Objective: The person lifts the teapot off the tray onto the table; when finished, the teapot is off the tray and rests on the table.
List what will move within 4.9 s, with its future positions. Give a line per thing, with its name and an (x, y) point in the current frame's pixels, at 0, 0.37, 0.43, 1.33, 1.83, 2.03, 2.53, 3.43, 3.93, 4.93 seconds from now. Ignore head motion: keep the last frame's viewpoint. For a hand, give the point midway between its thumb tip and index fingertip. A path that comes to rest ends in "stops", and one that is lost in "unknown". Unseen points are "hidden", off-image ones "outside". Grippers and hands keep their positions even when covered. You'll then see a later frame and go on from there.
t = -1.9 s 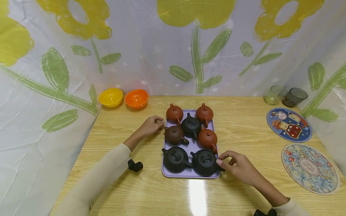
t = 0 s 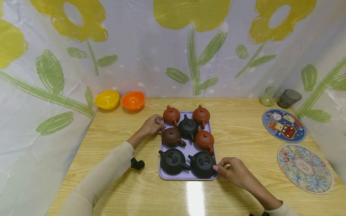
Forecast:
black clay teapot: (203, 164) (204, 165) (205, 166) (223, 140) (226, 127) (225, 123) (225, 117) (219, 111) stops
right hand: (210, 168) (212, 167) (213, 167) (232, 141) (234, 128) (233, 124) (231, 118) (225, 111) (223, 108) (232, 105)

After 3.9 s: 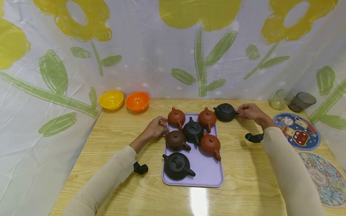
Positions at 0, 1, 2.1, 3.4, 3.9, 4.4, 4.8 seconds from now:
right hand: (230, 110) (240, 108) (220, 141) (210, 154) (211, 154) (214, 155) (216, 154)

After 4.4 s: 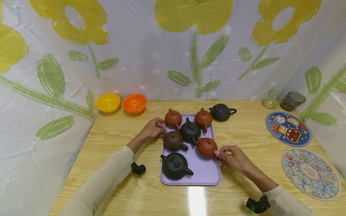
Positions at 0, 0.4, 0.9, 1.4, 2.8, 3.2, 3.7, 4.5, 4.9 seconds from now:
red-brown clay teapot: (207, 148) (208, 147) (210, 145) (214, 143) (227, 134) (227, 131) (226, 128) stops
right hand: (211, 154) (212, 152) (215, 149) (221, 146) (232, 134) (232, 130) (231, 128) (230, 127) (231, 124)

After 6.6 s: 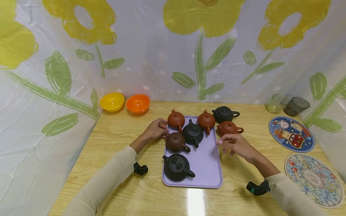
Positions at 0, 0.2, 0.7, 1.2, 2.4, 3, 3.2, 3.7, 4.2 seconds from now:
black clay teapot: (177, 167) (177, 167) (177, 167) (177, 167) (178, 167) (185, 166) (190, 164) (202, 163) (216, 159)
right hand: (214, 143) (207, 148) (193, 161) (187, 170) (186, 172) (195, 170) (200, 168) (214, 165) (229, 160)

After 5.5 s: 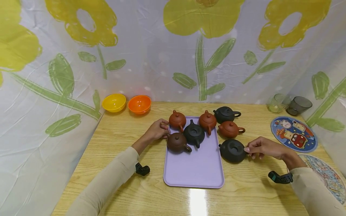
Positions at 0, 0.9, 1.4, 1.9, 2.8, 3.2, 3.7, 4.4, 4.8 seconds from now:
right hand: (243, 152) (242, 150) (244, 143) (230, 140) (189, 147) (186, 149) (182, 152) (180, 153) (178, 155)

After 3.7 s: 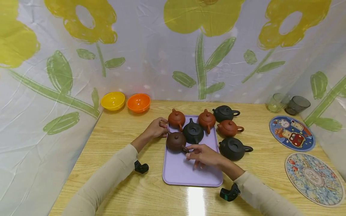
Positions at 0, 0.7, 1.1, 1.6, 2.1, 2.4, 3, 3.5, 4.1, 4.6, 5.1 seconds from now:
dark brown clay teapot: (176, 142) (176, 142) (177, 143) (178, 146) (183, 152) (188, 155) (201, 160) (214, 167) (234, 175) (236, 175) (237, 173)
right hand: (181, 151) (179, 152) (178, 154) (180, 154) (188, 159) (194, 162) (210, 166) (226, 173) (245, 178) (248, 177) (247, 174)

